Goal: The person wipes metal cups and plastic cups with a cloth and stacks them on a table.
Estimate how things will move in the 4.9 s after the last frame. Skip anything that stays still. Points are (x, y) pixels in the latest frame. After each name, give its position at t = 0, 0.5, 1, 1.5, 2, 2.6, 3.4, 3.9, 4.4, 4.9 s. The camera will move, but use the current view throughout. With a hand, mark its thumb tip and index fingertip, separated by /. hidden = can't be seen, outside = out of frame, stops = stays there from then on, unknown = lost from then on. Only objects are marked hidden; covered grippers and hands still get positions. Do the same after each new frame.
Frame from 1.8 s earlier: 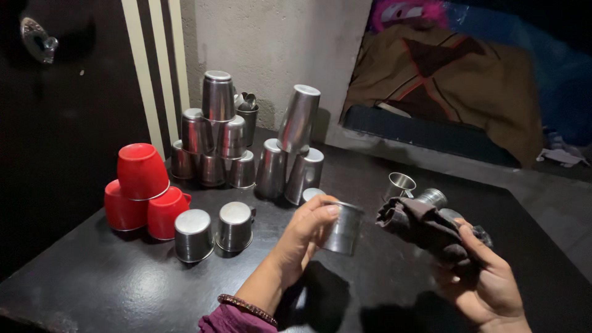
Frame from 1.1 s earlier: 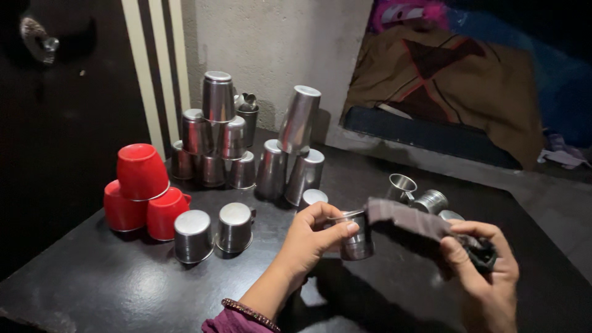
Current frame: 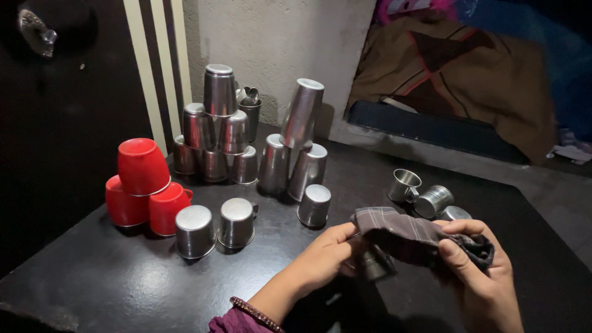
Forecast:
dark plaid cloth: (414, 236) (422, 231) (398, 243) (413, 233) (412, 241) (387, 249) (400, 242) (388, 250) (393, 253) (398, 252)
small steel cup: (374, 261) (364, 239) (350, 248) (354, 236) (354, 219) (353, 211) (354, 203) (359, 210) (361, 214) (359, 220)
left hand: (361, 245)/(375, 240) (354, 226)/(360, 234) (344, 219)/(346, 236) (342, 215)/(355, 228) (332, 202)/(346, 214) (337, 200)/(348, 216) (353, 216)/(348, 227) (339, 204)/(361, 215) (343, 206)/(366, 216) (340, 206)/(360, 217)
right hand: (448, 245)/(445, 238) (441, 238)/(446, 231) (421, 257)/(422, 245) (433, 241)/(434, 232) (419, 248)/(421, 236) (412, 240)/(402, 242) (439, 241)/(427, 240) (406, 249)/(403, 244) stops

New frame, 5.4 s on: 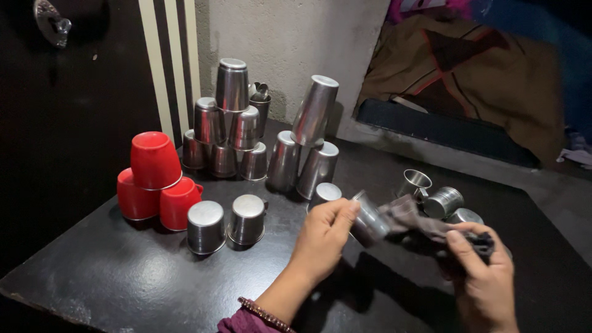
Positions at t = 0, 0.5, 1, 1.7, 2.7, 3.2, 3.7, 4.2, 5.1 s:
dark plaid cloth: (427, 229) (400, 243) (375, 254) (373, 254) (541, 225) (491, 232) (485, 222) (464, 220) (428, 243)
small steel cup: (368, 220) (313, 195) (316, 208) (304, 211) (291, 204) stops
steel mug with handle: (490, 261) (490, 261) (490, 261) (490, 261) (490, 261) (490, 261) (458, 263) (380, 220) (387, 228)
left hand: (356, 205)/(349, 227) (315, 184)/(306, 185) (334, 231)/(317, 186) (310, 209)/(322, 179) (447, 273)/(469, 236) (475, 276)/(460, 230) (476, 267)/(455, 234) (362, 194)/(380, 207) (371, 197)/(384, 214)
right hand: (452, 233)/(451, 231) (431, 241)/(430, 238) (401, 247)/(400, 246) (399, 248)/(397, 247) outside (527, 244)/(510, 242) (523, 233)/(508, 230) (506, 228)/(497, 221) (440, 248)/(440, 237)

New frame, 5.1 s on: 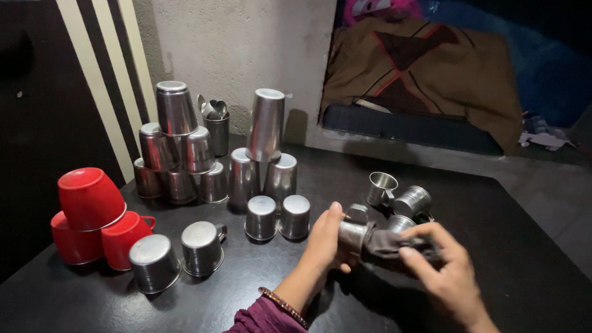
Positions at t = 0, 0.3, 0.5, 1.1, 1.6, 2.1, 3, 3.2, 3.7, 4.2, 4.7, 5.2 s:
dark plaid cloth: (393, 246) (393, 252) (392, 270) (390, 270) (390, 274) (402, 269) (397, 291) (393, 279) (382, 282) (381, 297) (401, 263) (416, 246)
steel mug with handle: (352, 235) (354, 238) (359, 239) (376, 243) (374, 247) (386, 247) (372, 252) (364, 252) (358, 261) (358, 259) (361, 279) (363, 300)
left hand: (334, 205)/(351, 220) (335, 205)/(350, 220) (343, 206)/(352, 226) (367, 217)/(370, 218) (369, 222)/(365, 226) (378, 225)/(375, 225) (358, 218)/(366, 232) (352, 218)/(362, 238) (353, 225)/(359, 241) (349, 225)/(356, 234) (372, 293)/(375, 251) (366, 280)/(358, 285)
right hand: (405, 251)/(405, 238) (391, 261)/(396, 245) (383, 287)/(376, 240) (379, 279)/(369, 252) (365, 279)/(364, 255) (375, 272)/(371, 248) (386, 260)/(374, 257) (374, 284)/(368, 255) (369, 294)/(357, 264) (381, 302)/(362, 258) (388, 280)/(377, 267) (425, 235)/(412, 238)

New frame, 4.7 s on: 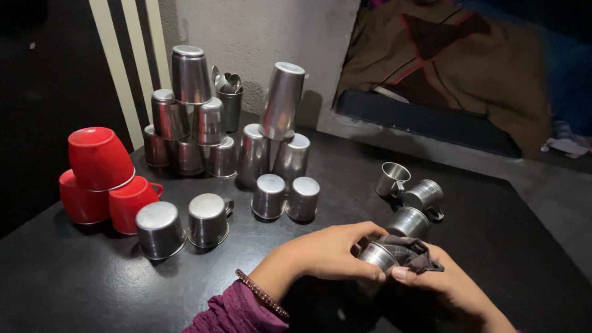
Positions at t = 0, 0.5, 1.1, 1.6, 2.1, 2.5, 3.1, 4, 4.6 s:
dark plaid cloth: (410, 253) (425, 239) (395, 244) (379, 236) (404, 246) (409, 253) (421, 246) (414, 252) (409, 273)
steel mug with handle: (375, 263) (377, 285) (369, 251) (367, 252) (372, 262) (378, 279) (394, 242) (384, 237) (383, 237)
left hand: (379, 279)/(385, 239) (373, 267)/(363, 271) (363, 237)/(370, 229) (359, 240)/(376, 232) (373, 238)/(377, 237) (388, 250)/(387, 249) (383, 264)/(399, 213) (368, 204)/(353, 185) (395, 239)/(375, 215)
right hand: (396, 269)/(383, 256) (438, 228)/(421, 231) (406, 271)/(395, 225) (404, 282)/(374, 229) (406, 255)/(395, 239) (397, 255)/(393, 253) (412, 243)/(404, 242) (407, 238)/(398, 241) (413, 236)/(397, 238)

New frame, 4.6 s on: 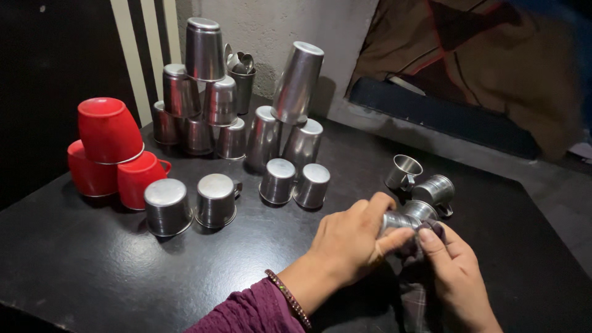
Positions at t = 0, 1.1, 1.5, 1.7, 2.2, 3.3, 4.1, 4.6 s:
dark plaid cloth: (419, 268) (433, 270) (438, 261) (435, 253) (414, 249) (434, 238) (422, 247) (423, 267)
steel mug with handle: (397, 230) (382, 226) (386, 222) (394, 236) (381, 209) (392, 241) (384, 210) (385, 216)
left hand: (410, 233)/(388, 208) (375, 197)/(378, 224) (391, 224)/(366, 199) (400, 235)/(390, 220) (365, 194)/(378, 213) (398, 247)/(379, 228) (365, 200)/(384, 198) (364, 203)/(384, 204)
right hand: (426, 231)/(408, 233) (448, 236)/(427, 226) (453, 230)/(438, 224) (430, 235)/(432, 224) (421, 270)/(410, 229) (424, 237)/(418, 225) (411, 256)/(408, 235) (422, 244)/(422, 233)

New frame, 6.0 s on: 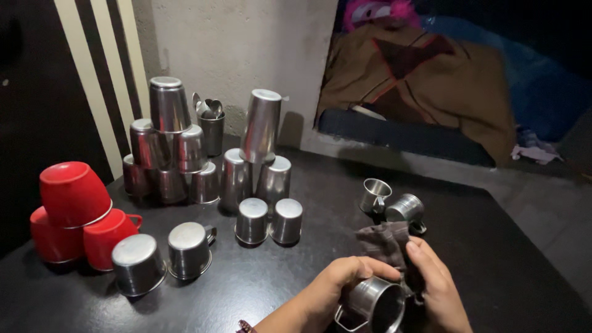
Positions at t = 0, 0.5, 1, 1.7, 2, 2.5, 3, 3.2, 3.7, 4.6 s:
dark plaid cloth: (390, 248) (386, 245) (386, 246) (364, 236) (386, 249) (384, 246) (380, 249) (383, 246) (356, 252) (348, 243)
steel mug with handle: (375, 303) (350, 274) (357, 279) (362, 282) (357, 276) (346, 287) (342, 288) (342, 284) (341, 283) hidden
left hand: (365, 265)/(395, 273) (331, 241)/(376, 242) (336, 249)/(373, 248) (342, 251)/(379, 246) (338, 245)/(375, 240) (357, 255)/(361, 271) (355, 260)/(365, 254) (357, 258)/(370, 255) (348, 265)/(356, 252) (362, 262)/(366, 251)
right hand: (416, 246)/(395, 237) (392, 291)/(389, 230) (384, 275)/(393, 225) (374, 270)/(374, 234) (384, 263)/(388, 229) (393, 255)/(386, 236) (435, 256)/(422, 246) (415, 269)/(410, 250) (399, 266)/(403, 273) (387, 267)/(384, 247)

